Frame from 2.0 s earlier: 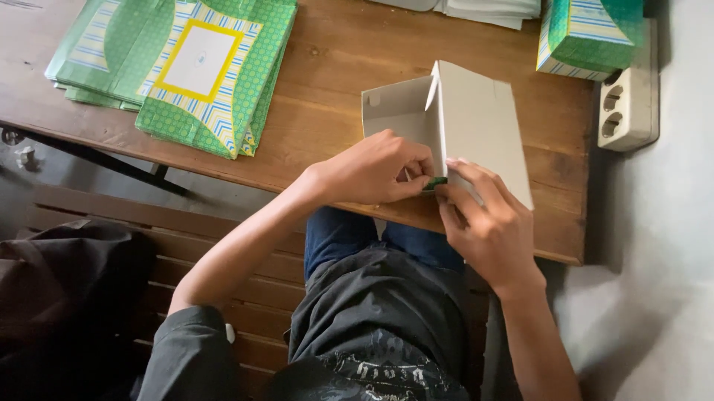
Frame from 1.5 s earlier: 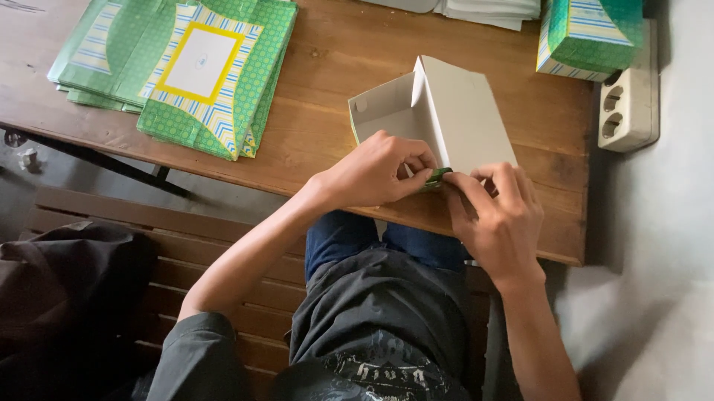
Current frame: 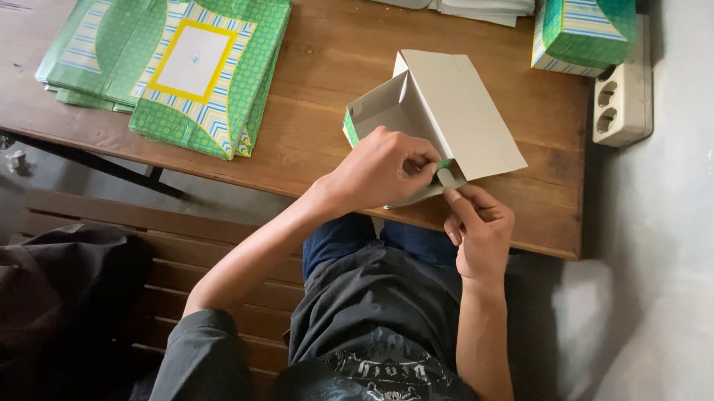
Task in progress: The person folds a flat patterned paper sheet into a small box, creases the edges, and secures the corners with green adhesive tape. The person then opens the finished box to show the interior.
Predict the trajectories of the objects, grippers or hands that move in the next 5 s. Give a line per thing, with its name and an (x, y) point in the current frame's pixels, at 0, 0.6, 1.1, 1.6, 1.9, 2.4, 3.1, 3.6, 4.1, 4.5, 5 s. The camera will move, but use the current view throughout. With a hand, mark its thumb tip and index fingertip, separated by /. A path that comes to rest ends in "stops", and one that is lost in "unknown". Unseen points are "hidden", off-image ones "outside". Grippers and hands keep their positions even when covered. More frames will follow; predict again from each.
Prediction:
green patterned cardboard box with white interior: (427, 125) (436, 131) (431, 136) (433, 137) (433, 140) (428, 142) (430, 144) (430, 148) stops
left hand: (429, 166)/(432, 171) (433, 173)/(437, 176) (437, 177)/(445, 177) (440, 184)/(450, 179) (437, 187)/(444, 183) (444, 192)/(451, 189) (456, 214)/(450, 192) (436, 208)/(440, 199) (437, 205)/(432, 202) (444, 201)/(438, 205) (439, 208)/(444, 195)
right hand: (451, 193)/(446, 193) (451, 194)/(447, 195) (452, 200)/(447, 204) (457, 200)/(449, 199) (448, 199)/(444, 203) (452, 200)/(450, 203) (457, 198)/(451, 204) (452, 198)/(447, 207) (464, 201)/(446, 208) (469, 202)/(446, 207) (471, 200)/(446, 208)

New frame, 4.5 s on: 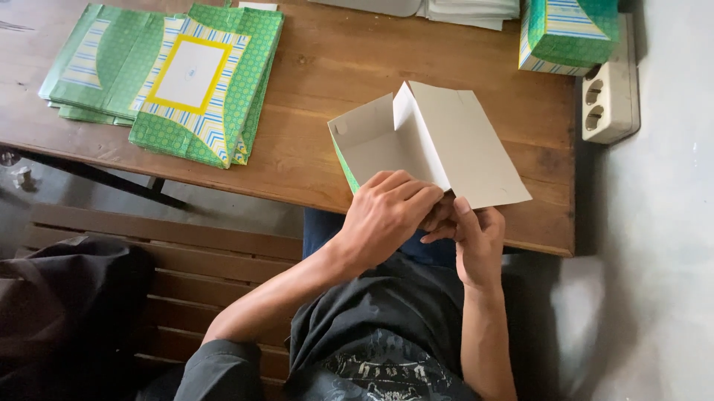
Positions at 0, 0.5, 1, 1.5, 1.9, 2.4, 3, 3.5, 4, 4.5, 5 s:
green patterned cardboard box with white interior: (421, 151) (422, 151) (424, 150) (424, 130) (418, 120) (398, 129) stops
left hand: (434, 200)/(429, 204) (430, 208)/(435, 195) (422, 203)/(419, 203) (359, 198)/(351, 167) (380, 196)/(387, 186) (459, 221)/(459, 163) (346, 175)/(319, 146) (354, 184)/(341, 140) (357, 184)/(334, 134) (350, 187)/(347, 162) (368, 189)/(365, 185)
right hand: (461, 201)/(438, 207) (462, 198)/(439, 207) (460, 199)/(443, 205) (460, 160)/(467, 153) (496, 138)/(489, 122) (465, 162)/(482, 125) (485, 151)/(493, 119) (384, 212)/(402, 171) (412, 203)/(404, 192) (429, 202)/(419, 198) (429, 208)/(421, 198)

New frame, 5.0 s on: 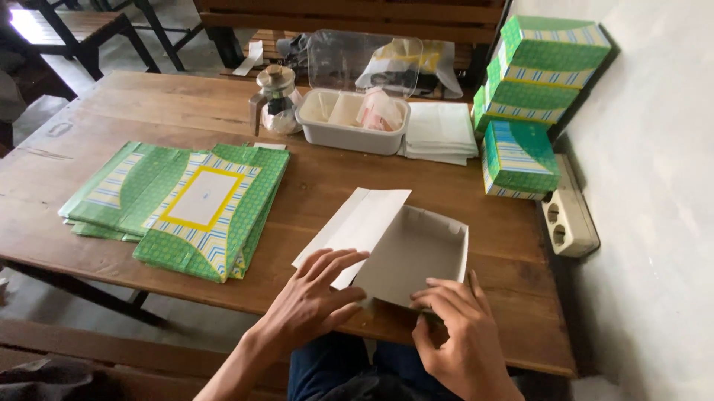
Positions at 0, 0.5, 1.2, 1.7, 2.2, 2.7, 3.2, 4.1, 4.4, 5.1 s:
left hand: (361, 302)/(358, 298) (365, 290)/(347, 286) (386, 301)/(401, 281) (363, 292)/(386, 281) (389, 290)/(393, 291) (387, 293)/(399, 302) (383, 286)/(392, 293) (389, 287)/(399, 291) (397, 291)/(405, 295) (393, 294)/(397, 299)
right hand: (422, 321)/(413, 311) (441, 327)/(437, 326) (419, 323)/(415, 318) (419, 318)/(415, 316) (414, 322)/(409, 323) (415, 319)/(414, 312) (401, 311)/(395, 311) (400, 303)/(397, 315) (403, 301)/(403, 320) (405, 306)/(400, 319)

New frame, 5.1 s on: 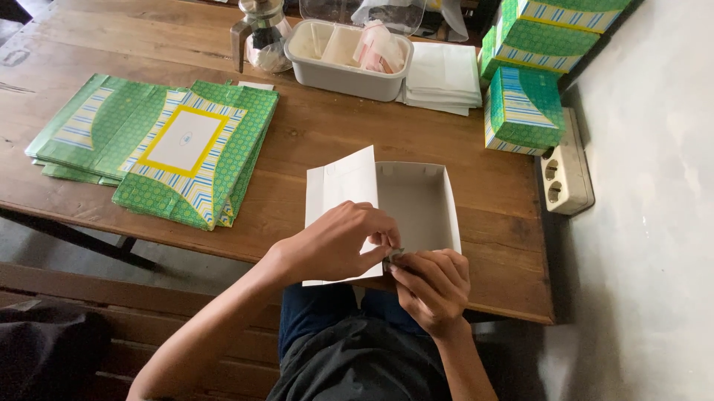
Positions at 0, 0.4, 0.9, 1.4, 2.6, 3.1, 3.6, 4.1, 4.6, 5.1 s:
green patterned cardboard box with white interior: (385, 212) (385, 210) (380, 209) (379, 210) (381, 215) (383, 219) (395, 224) (397, 214) (405, 211) (403, 212)
left hand: (387, 247)/(391, 252) (387, 246)/(390, 247) (389, 248)/(388, 250) (398, 276)/(396, 254) (382, 269)/(382, 262) (382, 273)/(381, 274) (376, 269)/(380, 285) (361, 248)/(360, 236) (346, 208)/(348, 150) (355, 243)/(353, 197)
right hand: (398, 259)/(393, 271) (402, 253)/(391, 265) (404, 261)/(395, 266) (404, 262)/(408, 247) unknown

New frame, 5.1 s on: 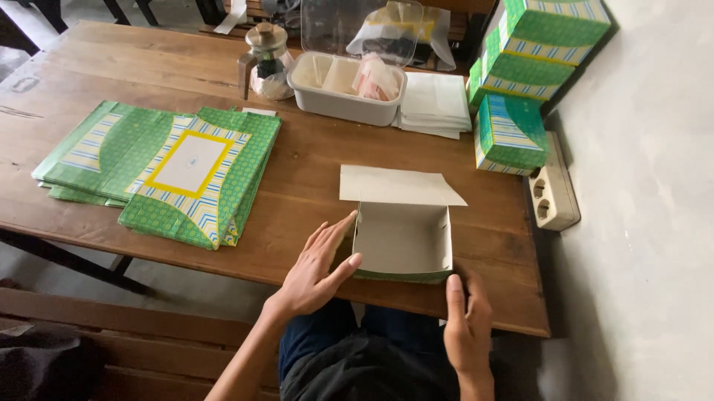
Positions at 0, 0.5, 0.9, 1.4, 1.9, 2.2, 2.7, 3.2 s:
green patterned cardboard box with white interior: (403, 228) (407, 231) (416, 217) (419, 213) (417, 213) (419, 214) (418, 217) (413, 226)
right hand: (458, 279)/(449, 262) (474, 214)/(469, 212) (463, 220)/(461, 230) (465, 222)/(463, 230) (461, 224)/(463, 236) (464, 226)/(461, 246) (452, 226)/(455, 241) (452, 223)/(454, 214)

